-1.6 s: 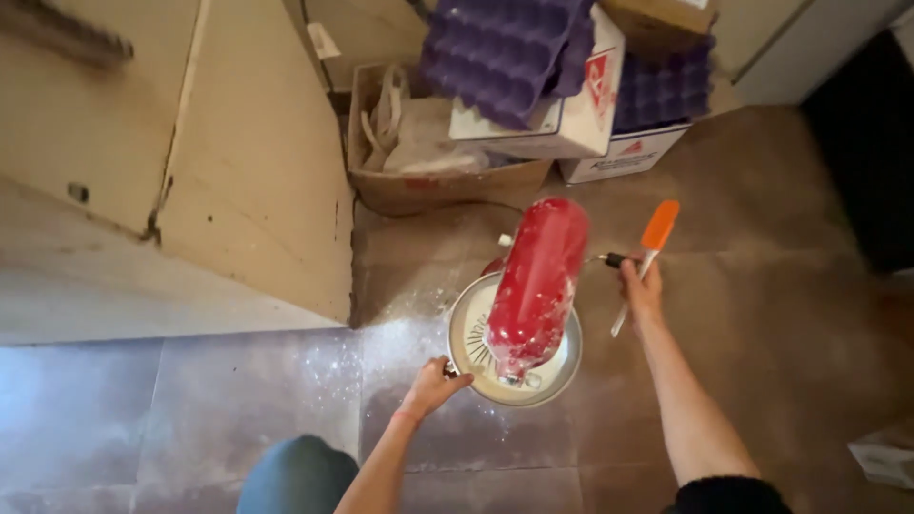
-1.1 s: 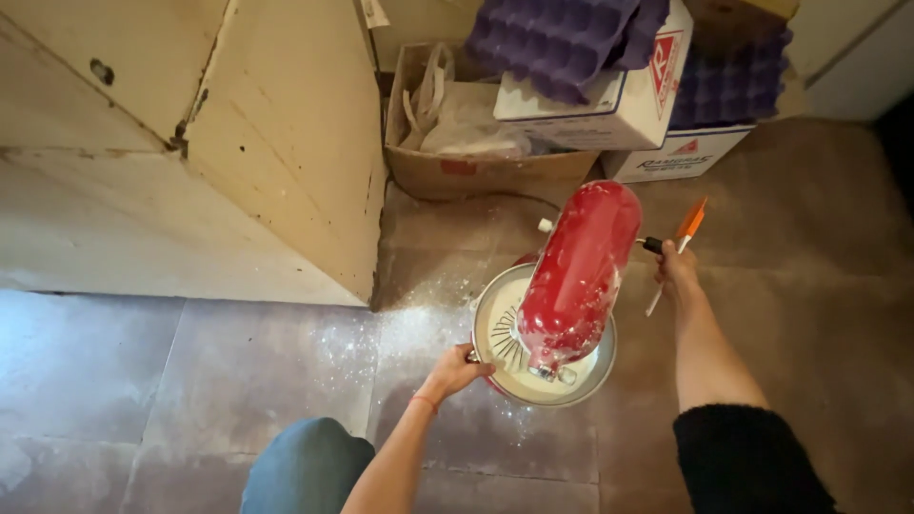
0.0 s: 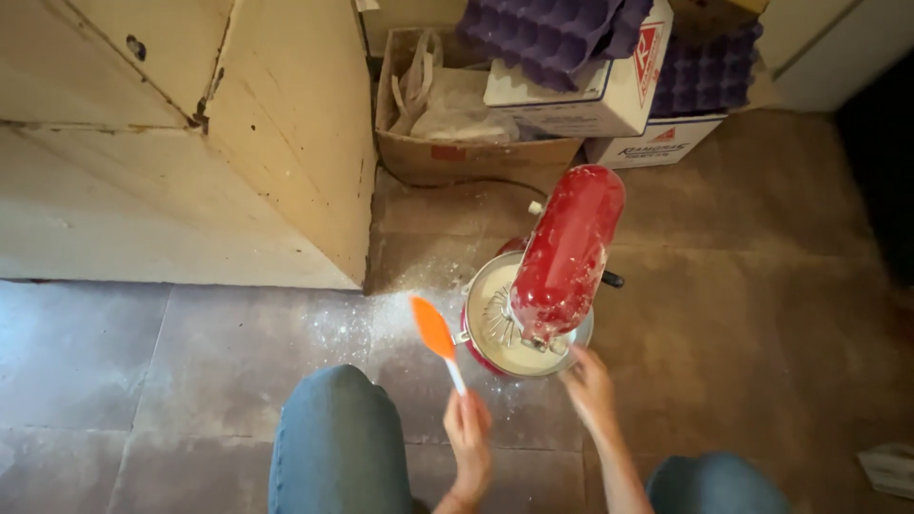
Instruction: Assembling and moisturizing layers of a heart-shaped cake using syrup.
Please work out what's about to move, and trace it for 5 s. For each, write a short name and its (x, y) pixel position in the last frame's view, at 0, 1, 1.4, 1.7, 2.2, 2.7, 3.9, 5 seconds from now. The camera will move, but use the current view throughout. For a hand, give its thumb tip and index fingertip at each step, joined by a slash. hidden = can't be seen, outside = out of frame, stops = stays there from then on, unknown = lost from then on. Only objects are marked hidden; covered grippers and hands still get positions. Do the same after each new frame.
orange spatula with white handle: (441, 343) (415, 277) (434, 276) (435, 278) (434, 274) (438, 274) (462, 257) (403, 323)
steel mixing bowl of whipped cream: (526, 317) (522, 302) (523, 302) (525, 303) (526, 299) (529, 297) (530, 294) (484, 357)
wire whisk attachment: (507, 320) (499, 304) (499, 303) (502, 299) (503, 290) (507, 293) (530, 305) (507, 367)
left hand: (466, 396)/(477, 408) (452, 317)/(452, 311) (476, 318)/(463, 317) (478, 319)/(463, 322) (480, 317)/(465, 317) (484, 313)/(468, 316) (493, 313)/(481, 314) (455, 376)/(443, 378)
right hand: (560, 369)/(568, 341) (496, 307)/(509, 296) (495, 309)/(498, 299) (501, 302)/(512, 292) (501, 300)/(513, 280) (511, 309)/(518, 284) (545, 310)/(559, 280) (522, 381)/(538, 359)

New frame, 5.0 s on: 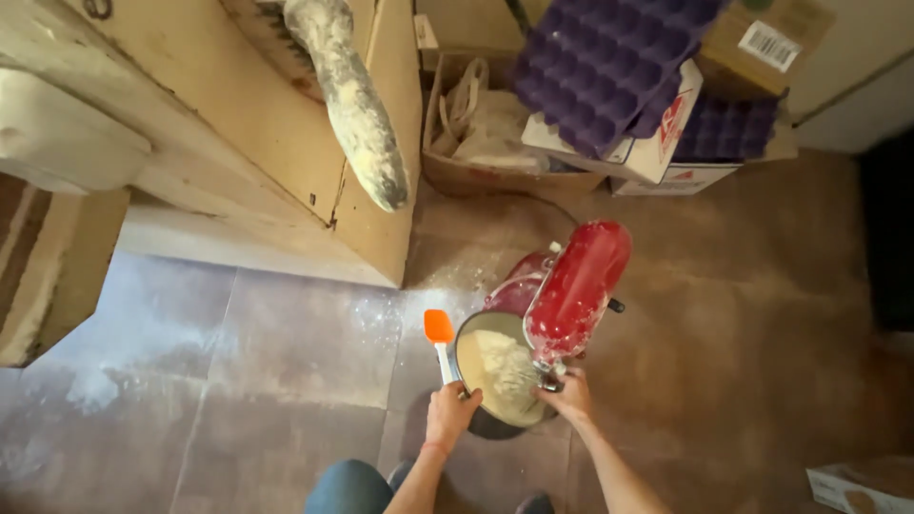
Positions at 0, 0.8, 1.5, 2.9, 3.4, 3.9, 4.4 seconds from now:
orange spatula with white handle: (441, 343) outside hidden hidden hidden hidden hidden
steel mixing bowl of whipped cream: (503, 371) outside hidden hidden hidden hidden hidden
wire whisk attachment: (520, 376) outside outside hidden hidden hidden hidden
left hand: (480, 392)/(470, 390) outside unknown
right hand: (532, 392)/(547, 374) outside/(440, 509) outside unknown

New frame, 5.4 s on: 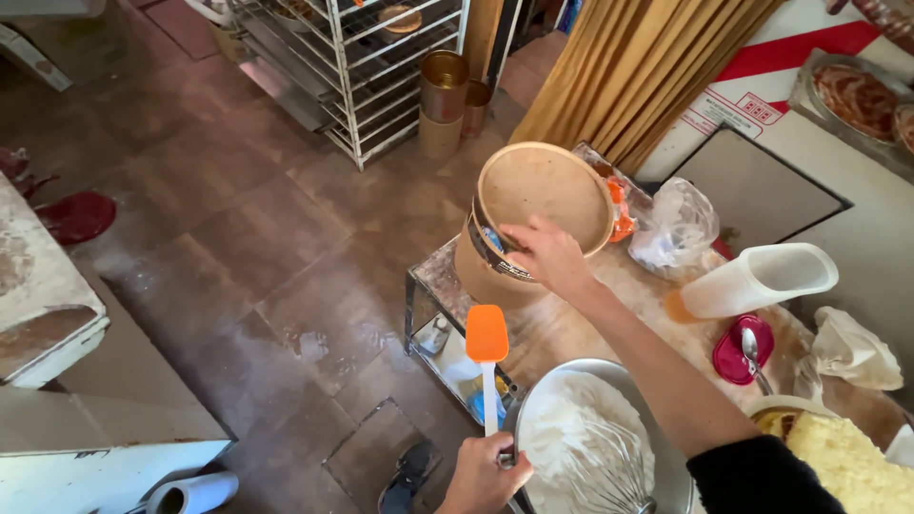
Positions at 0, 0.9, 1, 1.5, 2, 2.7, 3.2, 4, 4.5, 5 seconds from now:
orange spatula with white handle: (487, 360) (481, 359) (472, 357) (489, 343) (495, 350) (532, 352) stops
steel mixing bowl of whipped cream: (603, 443) (599, 436) (601, 444) (605, 447) (656, 393) (663, 375) stops
round brown tub lid: (544, 197) (539, 204) (538, 204) (539, 208) (539, 208) (539, 208) (547, 217) (487, 233) (400, 100) (395, 133)
large cardboard tub of dulce de leche: (514, 254) (514, 254) (514, 254) (514, 254) (514, 254) (514, 254) (528, 251) (483, 249) (401, 103) (397, 141)
left hand: (525, 457)/(511, 459) (522, 455)/(511, 456) (521, 451)/(505, 456) (535, 425)/(516, 435) (501, 428)/(480, 435) (513, 372)/(516, 339) (501, 221)/(477, 195) (397, 146)/(437, 167) (356, 63)/(372, 85) (370, 83)/(386, 105)
right hand: (510, 256)/(503, 226) (508, 225)/(524, 177) (527, 236)/(540, 189) (653, 398)/(654, 380) (682, 335)/(675, 318) (630, 243)/(623, 233) (586, 242)/(574, 252) (532, 311)/(557, 274) unknown

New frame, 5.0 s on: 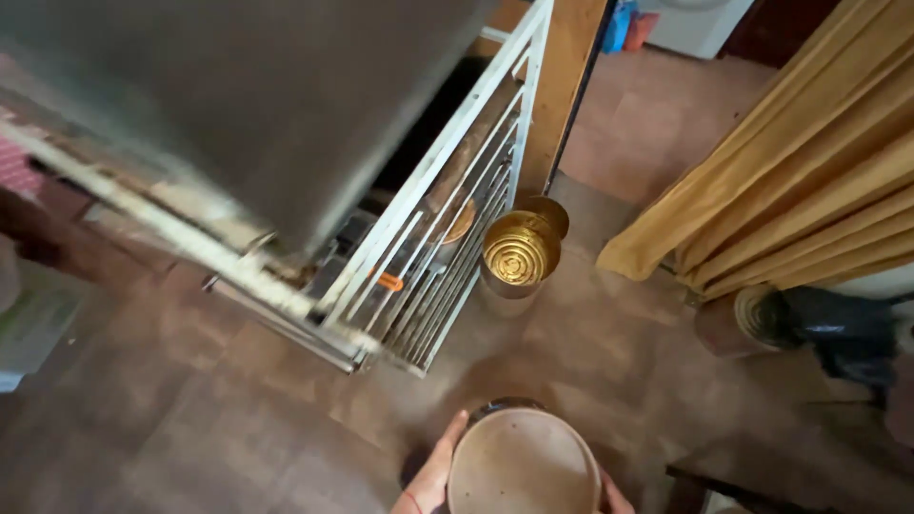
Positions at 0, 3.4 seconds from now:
left hand: (462, 415)/(495, 427) outside

